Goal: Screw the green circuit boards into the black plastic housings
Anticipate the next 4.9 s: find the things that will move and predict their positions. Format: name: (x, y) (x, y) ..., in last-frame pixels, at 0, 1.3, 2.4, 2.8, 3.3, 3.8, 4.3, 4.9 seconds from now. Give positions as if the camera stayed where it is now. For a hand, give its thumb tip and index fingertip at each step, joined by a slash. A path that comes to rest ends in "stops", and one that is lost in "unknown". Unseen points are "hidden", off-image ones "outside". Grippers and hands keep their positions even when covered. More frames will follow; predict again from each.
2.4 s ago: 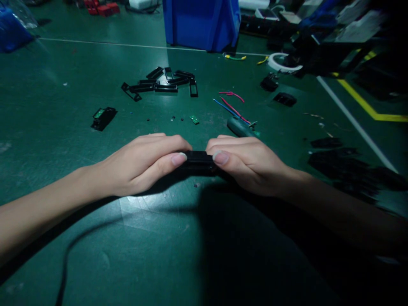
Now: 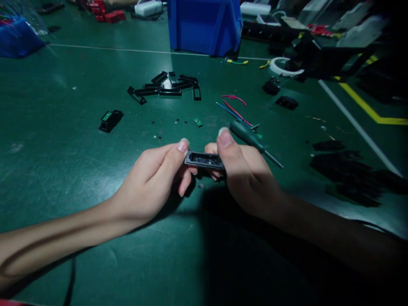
black plastic housing with green circuit board: (205, 162) (192, 150) (198, 159) (198, 159) (199, 160) (196, 165) (196, 164) (200, 163)
left hand: (195, 141)/(189, 186) (203, 159)/(201, 143) (203, 173)/(210, 150) (205, 173)/(208, 150) (205, 176)/(183, 154) (201, 182)/(189, 169) (202, 179)/(196, 160) (204, 179)/(204, 164)
right hand: (215, 132)/(212, 178) (198, 148)/(194, 147) (198, 156)/(231, 175) (199, 156)/(232, 176) (200, 153)/(218, 175) (201, 161)/(203, 173) (199, 166)/(203, 172) (202, 159)/(199, 167)

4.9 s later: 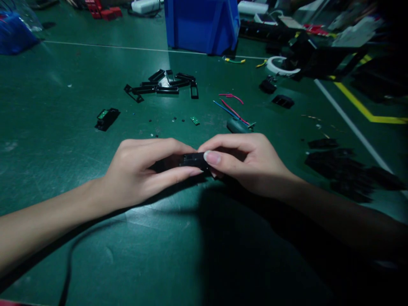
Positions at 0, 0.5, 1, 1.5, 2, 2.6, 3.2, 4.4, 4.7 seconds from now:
black plastic housing with green circuit board: (196, 161) (201, 156) (199, 155) (197, 152) stops
left hand: (201, 176)/(200, 161) (191, 147)/(186, 164) (189, 138)/(176, 171) (186, 133)/(175, 170) (186, 136)/(174, 166) (187, 138)/(173, 168) (186, 135)/(164, 164) (186, 136)/(176, 165) (186, 137)/(177, 166)
right hand: (198, 157)/(196, 165) (205, 148)/(213, 174) (207, 139)/(215, 174) (210, 133)/(213, 172) (208, 137)/(209, 171) (206, 137)/(209, 171) (190, 147)/(216, 172) (197, 141)/(212, 174) (202, 139)/(209, 174)

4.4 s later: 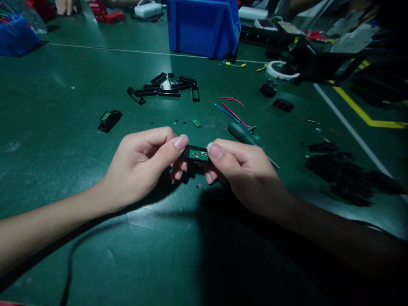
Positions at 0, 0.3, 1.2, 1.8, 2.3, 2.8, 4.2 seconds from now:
left hand: (188, 139)/(178, 168) (188, 140)/(179, 169) (201, 148)/(182, 167) (192, 143)/(182, 164) (196, 146)/(180, 167) (190, 138)/(180, 164) (194, 140)/(177, 141)
right hand: (199, 145)/(213, 177) (203, 142)/(211, 176) (202, 144)/(213, 181) (201, 157)/(205, 175) (199, 156)/(210, 179) (201, 155)/(208, 179) (202, 146)/(199, 161)

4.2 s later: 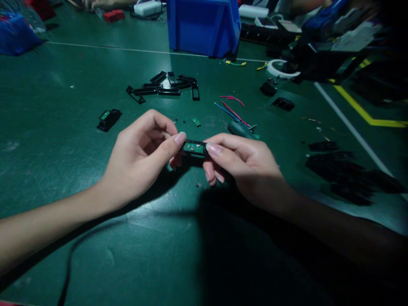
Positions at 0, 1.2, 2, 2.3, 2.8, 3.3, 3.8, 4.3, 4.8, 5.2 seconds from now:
black plastic housing with green circuit board: (194, 149) (201, 155) (199, 157) (199, 157) (199, 156) (198, 156) (195, 155) stops
left hand: (194, 139)/(177, 140) (193, 142)/(182, 174) (188, 142)/(178, 175) (189, 143)/(178, 175) (189, 143)/(178, 174) (189, 143)/(175, 173) (187, 141)/(177, 169) (186, 139)/(177, 169) (187, 137)/(176, 168) (186, 138)/(175, 166)
right hand: (202, 145)/(199, 160) (210, 137)/(211, 178) (207, 144)/(210, 179) (207, 144)/(211, 179) (206, 144)/(210, 178) (204, 143)/(212, 176) (204, 148)/(204, 172) (204, 145)/(208, 178) stops

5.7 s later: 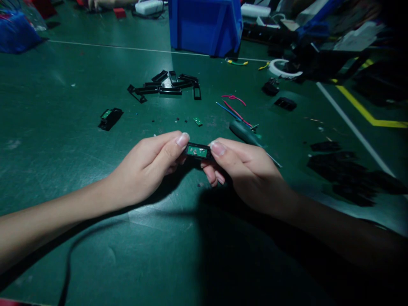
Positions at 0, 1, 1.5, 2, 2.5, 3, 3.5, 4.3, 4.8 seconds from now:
black plastic housing with green circuit board: (198, 151) (198, 151) (196, 151) (193, 145) (196, 145) stops
left hand: (190, 136)/(177, 165) (190, 140)/(176, 169) (190, 139)/(176, 167) (192, 135)/(181, 159) (200, 154)/(202, 141) (197, 150)/(197, 134) (196, 150)/(195, 137) unknown
right hand: (208, 144)/(211, 177) (204, 142)/(210, 176) (204, 143)/(209, 177) (205, 141)/(204, 171) (193, 153)/(191, 143) (194, 155)/(191, 146) (201, 151)/(195, 156) (197, 155)/(191, 148) (197, 152)/(192, 147)

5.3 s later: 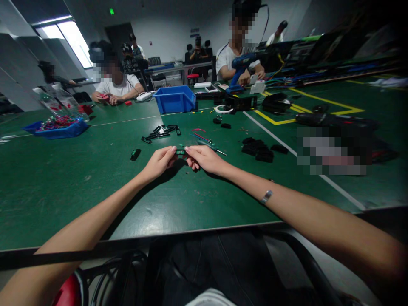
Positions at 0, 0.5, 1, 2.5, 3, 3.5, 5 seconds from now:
black plastic housing with green circuit board: (180, 152) (180, 151) (181, 150) (144, 143) (145, 147) (142, 145) (137, 148)

